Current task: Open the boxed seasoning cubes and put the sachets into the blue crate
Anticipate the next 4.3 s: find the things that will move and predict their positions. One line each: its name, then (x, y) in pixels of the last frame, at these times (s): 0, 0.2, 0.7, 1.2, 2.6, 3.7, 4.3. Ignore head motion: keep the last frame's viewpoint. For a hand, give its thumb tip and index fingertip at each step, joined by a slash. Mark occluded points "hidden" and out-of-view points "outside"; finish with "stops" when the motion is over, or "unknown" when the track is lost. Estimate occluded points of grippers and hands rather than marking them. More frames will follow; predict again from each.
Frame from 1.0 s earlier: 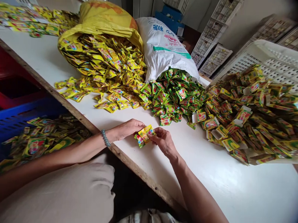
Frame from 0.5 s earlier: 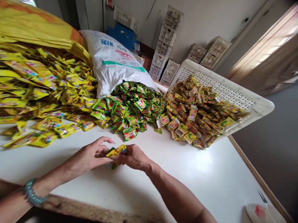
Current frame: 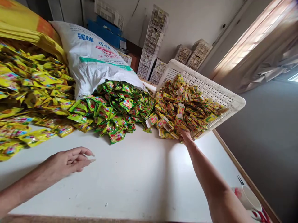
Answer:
yellow and green sachet pair: (114, 162) (118, 164) (130, 168) (81, 172) (100, 158) hidden hidden
small yellow seasoning box: hidden (166, 143) (102, 170) (79, 152) (67, 189) (52, 194) (59, 195)
small yellow seasoning box: hidden hidden (126, 151) (135, 157) stops
left hand: (92, 163)/(91, 159) (98, 162)/(94, 160) (100, 171)/(97, 162) (77, 147)/(83, 150) (87, 176)/(92, 165) (70, 179)/(77, 166) (70, 183)/(73, 170)
right hand: (177, 125)/(177, 126) (166, 131)/(166, 132) (121, 152)/(123, 152) (74, 178)/(76, 169) (95, 160)/(109, 165) (72, 171)/(74, 173) (80, 172)/(83, 164)

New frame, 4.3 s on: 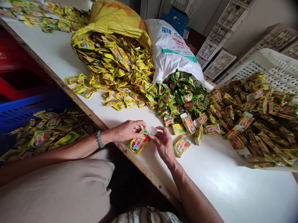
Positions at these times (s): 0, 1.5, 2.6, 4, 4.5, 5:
small yellow seasoning box: (178, 129) (178, 129) (178, 129) (167, 132) (157, 136) (158, 139)
green sachet: hidden (169, 121) (154, 141) (176, 136) (177, 134) (179, 134)
yellow sachet: hidden hidden (138, 111) (169, 126) (164, 129) (174, 130)
left hand: (144, 139)/(145, 131) (148, 140)/(150, 128) (142, 116)/(138, 110) (166, 123)/(164, 128) (163, 135)/(164, 132) (162, 139)/(162, 136)
right hand: (150, 135)/(150, 131) (147, 138)/(144, 132) (152, 141)/(157, 137) (170, 135)/(169, 134) (171, 134)/(168, 133) (173, 134)/(172, 134)

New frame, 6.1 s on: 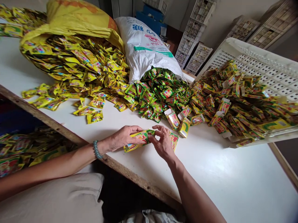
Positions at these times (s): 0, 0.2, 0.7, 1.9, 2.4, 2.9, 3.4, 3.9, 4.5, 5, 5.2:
small yellow seasoning box: (136, 141) (137, 137) (137, 132) (135, 141) (131, 140) hidden hidden hidden hidden hidden hidden
small yellow seasoning box: (173, 141) (173, 141) (173, 141) (173, 141) (173, 141) (173, 141) (173, 141) (173, 141) (173, 141) (171, 143) (167, 140)
green sachet: hidden hidden hidden hidden hidden hidden (153, 129) (173, 148) (175, 157) (197, 143) (196, 141)
yellow sachet: hidden hidden hidden hidden hidden (91, 117) (114, 122) (145, 129) (174, 149) (196, 139) (198, 138)
left hand: (146, 142)/(147, 135) (146, 137)/(146, 131) (143, 127)/(141, 121) (144, 132)/(141, 127) (142, 128)/(141, 123) (72, 123)/(68, 117) (102, 119)/(105, 115) (144, 131)/(145, 129) (183, 155)/(172, 147) (181, 140)/(170, 135) (176, 142)/(169, 132)
right hand: (148, 134)/(151, 141) (152, 129)/(150, 133) (149, 129)/(149, 125) (147, 135)/(144, 134) (138, 139)/(138, 128) (155, 122)/(154, 116) (156, 133)/(153, 128) (179, 151)/(177, 142) (182, 154)/(177, 147) (196, 143)/(195, 138) (198, 140)/(196, 139)

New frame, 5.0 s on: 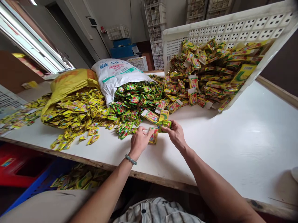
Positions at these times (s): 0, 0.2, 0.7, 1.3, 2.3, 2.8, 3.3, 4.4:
small yellow seasoning box: (153, 136) (153, 134) (157, 138) (156, 141) (155, 140) (153, 138) (153, 137) (152, 144)
left hand: (154, 129)/(148, 130) (159, 133)/(151, 127) (161, 140)/(154, 137) (159, 137)/(157, 134) (158, 136)/(156, 132) (155, 132)/(154, 129) (153, 132)/(151, 126) (155, 135)/(153, 131)
right hand: (161, 126)/(165, 123) (166, 123)/(168, 123) (166, 124)/(168, 124) (161, 129)/(164, 131) (158, 129)/(158, 129) (156, 129)/(156, 124) (154, 130)/(155, 128) (154, 131)/(154, 134)

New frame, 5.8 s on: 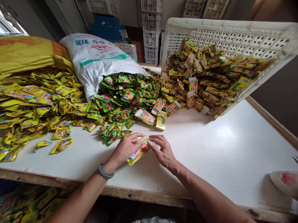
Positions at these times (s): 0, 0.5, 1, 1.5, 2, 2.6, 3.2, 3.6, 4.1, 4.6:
small yellow seasoning box: (161, 121) (161, 120) (90, 150) (65, 161) (23, 170) (28, 183) (28, 171) (48, 167) (72, 168) (70, 171)
green sachet: (126, 133) (126, 133) (126, 133) (128, 135) (99, 150) (76, 152) (57, 145) (76, 144) (95, 152) (92, 155)
yellow sachet: hidden hidden hidden hidden hidden hidden hidden (90, 131) (99, 147) (95, 148)
right hand: (150, 142)/(147, 138) (158, 123)/(162, 118) (100, 150)/(100, 143) (122, 139)/(119, 136) (95, 149)/(92, 144) (66, 153)/(64, 144) (81, 133)/(79, 128) (89, 132)/(93, 127) (97, 151)/(105, 149) (95, 147)/(106, 146)

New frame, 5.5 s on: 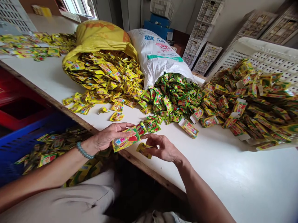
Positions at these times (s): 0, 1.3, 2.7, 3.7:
small yellow seasoning box: (126, 139) (131, 142) (129, 145) (135, 140)
yellow sachet: (145, 150) (148, 135) (147, 134) hidden
left hand: (133, 134)/(137, 127) (141, 139)/(142, 132) (139, 143)/(142, 140) (146, 138)/(146, 132)
right hand: (144, 151)/(141, 143) (149, 135)/(153, 134) (144, 137)/(150, 138) (146, 131)/(140, 134)

